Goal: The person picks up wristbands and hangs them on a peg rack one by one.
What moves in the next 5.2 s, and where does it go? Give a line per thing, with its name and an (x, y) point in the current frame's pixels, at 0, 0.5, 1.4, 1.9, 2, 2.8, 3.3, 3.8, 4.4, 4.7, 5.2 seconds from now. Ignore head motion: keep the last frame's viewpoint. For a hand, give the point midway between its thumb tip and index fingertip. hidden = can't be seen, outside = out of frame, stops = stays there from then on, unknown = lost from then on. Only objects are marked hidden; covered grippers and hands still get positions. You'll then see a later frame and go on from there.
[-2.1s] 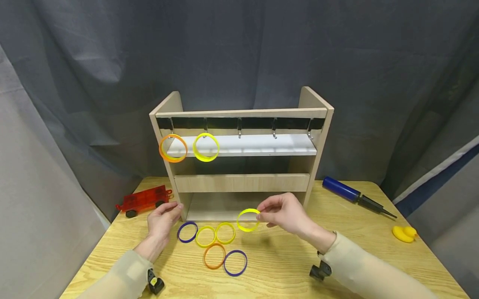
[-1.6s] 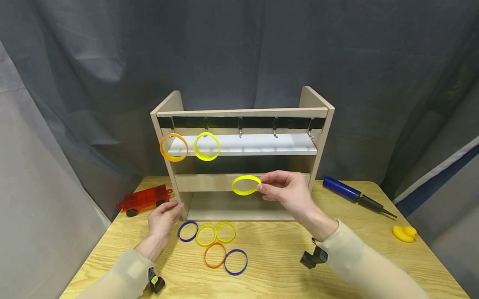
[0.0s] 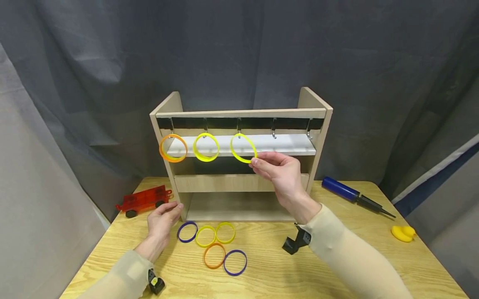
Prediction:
blue wristband: (235, 262) (235, 262) (235, 262) (235, 262) (235, 262) (235, 262) (235, 262) (236, 261) (236, 250) (234, 240) (232, 222)
right hand: (260, 157) (257, 159) (256, 202) (249, 228) (249, 230) (245, 248) (245, 249) (246, 248) (249, 237) (249, 230) (252, 214)

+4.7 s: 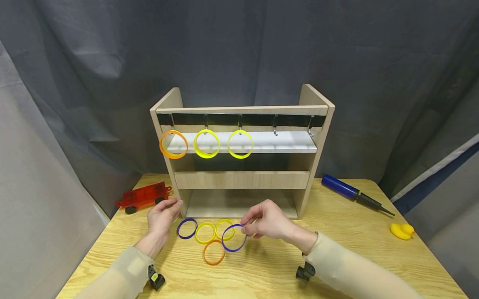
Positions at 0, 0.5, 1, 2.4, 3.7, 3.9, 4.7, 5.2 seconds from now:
blue wristband: (234, 238) (232, 219) (241, 175) (241, 144) stops
right hand: (250, 227) (252, 211) (263, 177) (258, 153) (250, 204) (246, 213) (239, 226) (238, 228)

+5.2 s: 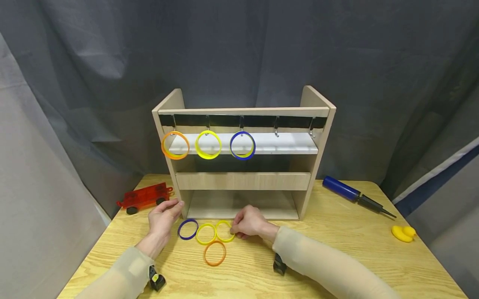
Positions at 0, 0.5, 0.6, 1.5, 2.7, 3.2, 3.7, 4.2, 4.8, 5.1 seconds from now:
yellow wristband: (225, 231) (226, 232) (227, 232) (232, 232) (282, 149) (281, 143) (278, 146) (274, 145) stops
right hand: (239, 229) (240, 226) (240, 225) (246, 222) (302, 151) (299, 149) (293, 152) (289, 162) (251, 216) (240, 233)

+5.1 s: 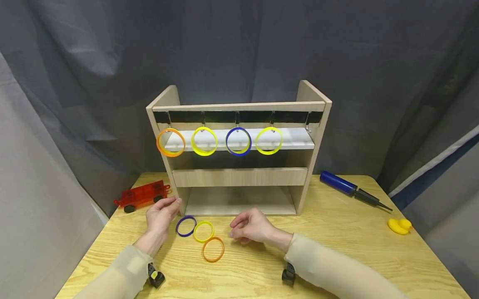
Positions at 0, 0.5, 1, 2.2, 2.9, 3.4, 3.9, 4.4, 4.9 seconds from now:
orange wristband: (213, 249) (213, 249) (216, 250) (234, 231) (252, 198) (268, 158) (275, 139) stops
right hand: (238, 229) (229, 238) (229, 239) (248, 220) (268, 187) (287, 154) (297, 140) (291, 145) (288, 147)

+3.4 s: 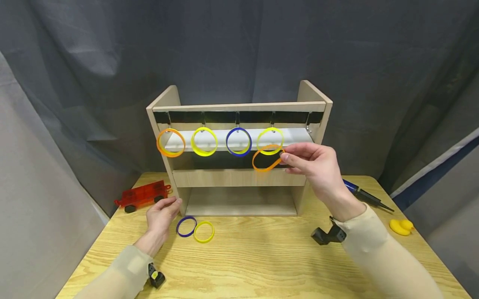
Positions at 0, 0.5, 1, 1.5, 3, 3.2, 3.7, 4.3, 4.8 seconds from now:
orange wristband: (268, 159) (275, 140) stops
right hand: (287, 155) (298, 141) (292, 146) (288, 148) (237, 206) (232, 212) (220, 220) (218, 227) (220, 226)

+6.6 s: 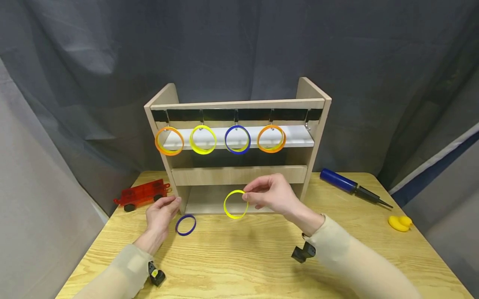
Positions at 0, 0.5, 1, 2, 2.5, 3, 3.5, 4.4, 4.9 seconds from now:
yellow wristband: (236, 204) (254, 172) (273, 137) (310, 133) (307, 139) stops
right hand: (251, 195) (273, 167) (295, 139) (331, 135) (323, 144) (320, 146) (293, 168) (220, 217) (206, 220)

